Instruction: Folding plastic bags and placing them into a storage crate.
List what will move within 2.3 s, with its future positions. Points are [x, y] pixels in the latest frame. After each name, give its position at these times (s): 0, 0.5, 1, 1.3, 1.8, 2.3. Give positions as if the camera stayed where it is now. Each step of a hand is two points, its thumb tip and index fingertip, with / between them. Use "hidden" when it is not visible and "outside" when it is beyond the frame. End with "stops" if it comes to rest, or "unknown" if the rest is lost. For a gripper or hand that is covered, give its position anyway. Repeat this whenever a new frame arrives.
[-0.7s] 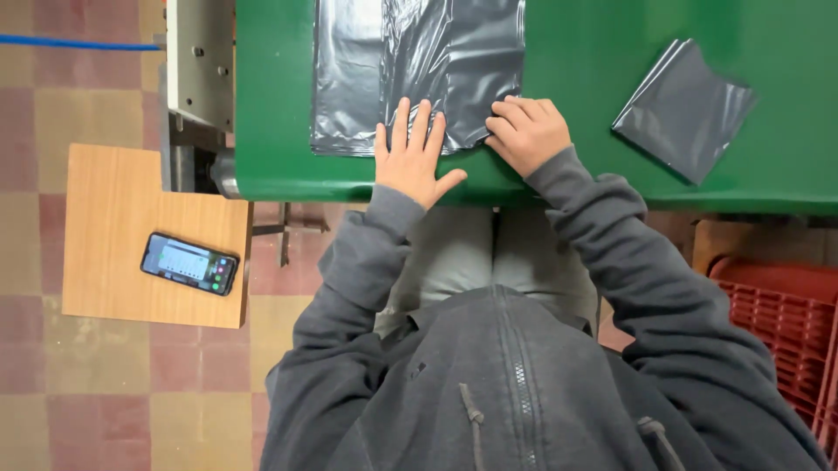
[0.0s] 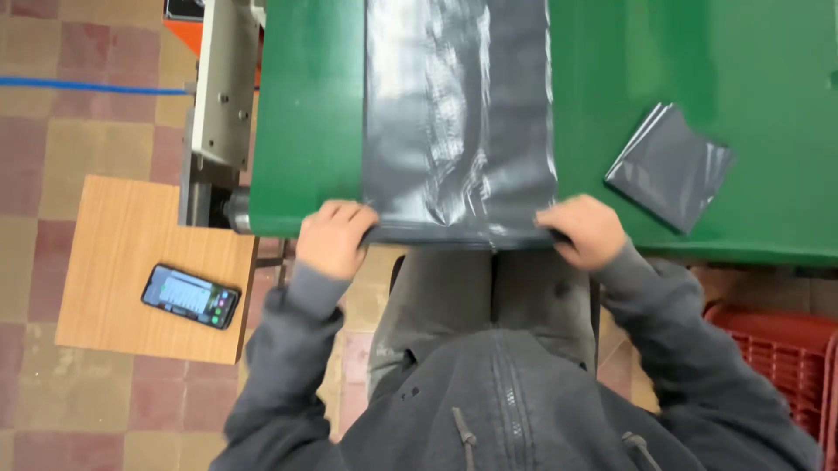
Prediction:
large dark gray plastic bag: [460, 118] [471, 55] [475, 45] [476, 55] [465, 89] [470, 94]
left hand: [371, 229]/[381, 217] [376, 6]/[373, 18] [387, 32]/[379, 4] [403, 24]/outside [352, 34]/[388, 51] [405, 154]/[396, 146]
right hand: [551, 236]/[539, 217] outside outside [531, 5]/outside [542, 84]/[533, 71] [467, 149]/[456, 117]

